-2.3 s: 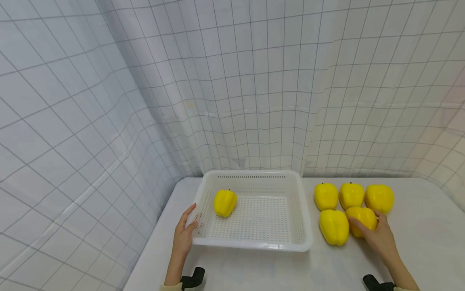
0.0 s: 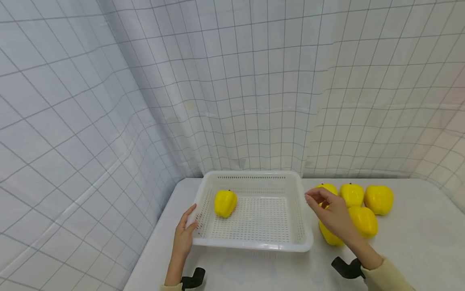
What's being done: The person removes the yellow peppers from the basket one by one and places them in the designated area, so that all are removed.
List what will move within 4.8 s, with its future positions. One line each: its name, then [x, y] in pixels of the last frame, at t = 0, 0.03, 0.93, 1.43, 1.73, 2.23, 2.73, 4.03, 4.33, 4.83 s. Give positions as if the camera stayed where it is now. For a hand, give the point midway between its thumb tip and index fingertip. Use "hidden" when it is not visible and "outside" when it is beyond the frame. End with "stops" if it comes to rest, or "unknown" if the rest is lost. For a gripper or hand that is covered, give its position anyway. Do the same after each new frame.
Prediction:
yellow bell pepper: [225, 204] [225, 204] [225, 204] [225, 204] [225, 204] [225, 204] [225, 204] [231, 203] [234, 197] [241, 190]
right hand: [299, 197] [296, 197] [247, 202] [230, 198] [223, 196] [219, 197] [221, 199] [226, 197] [229, 191] [236, 185]

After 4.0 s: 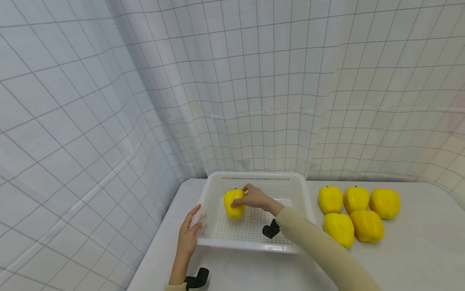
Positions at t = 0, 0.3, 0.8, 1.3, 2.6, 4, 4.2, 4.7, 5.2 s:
yellow bell pepper: [235, 204] [238, 198] [245, 191] [249, 187] [301, 190] [400, 212] [400, 217] [400, 226] [399, 230]
right hand: [230, 198] [233, 192] [240, 186] [243, 181] [296, 181] [398, 206] [400, 209] [404, 220] [402, 225]

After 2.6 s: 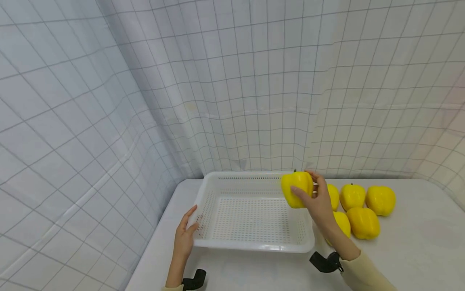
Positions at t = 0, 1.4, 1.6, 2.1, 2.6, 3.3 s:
yellow bell pepper: [297, 189] [395, 209] [395, 214] [395, 223] [395, 227] hidden
right hand: [292, 180] [393, 203] [396, 206] [399, 217] [398, 221] unknown

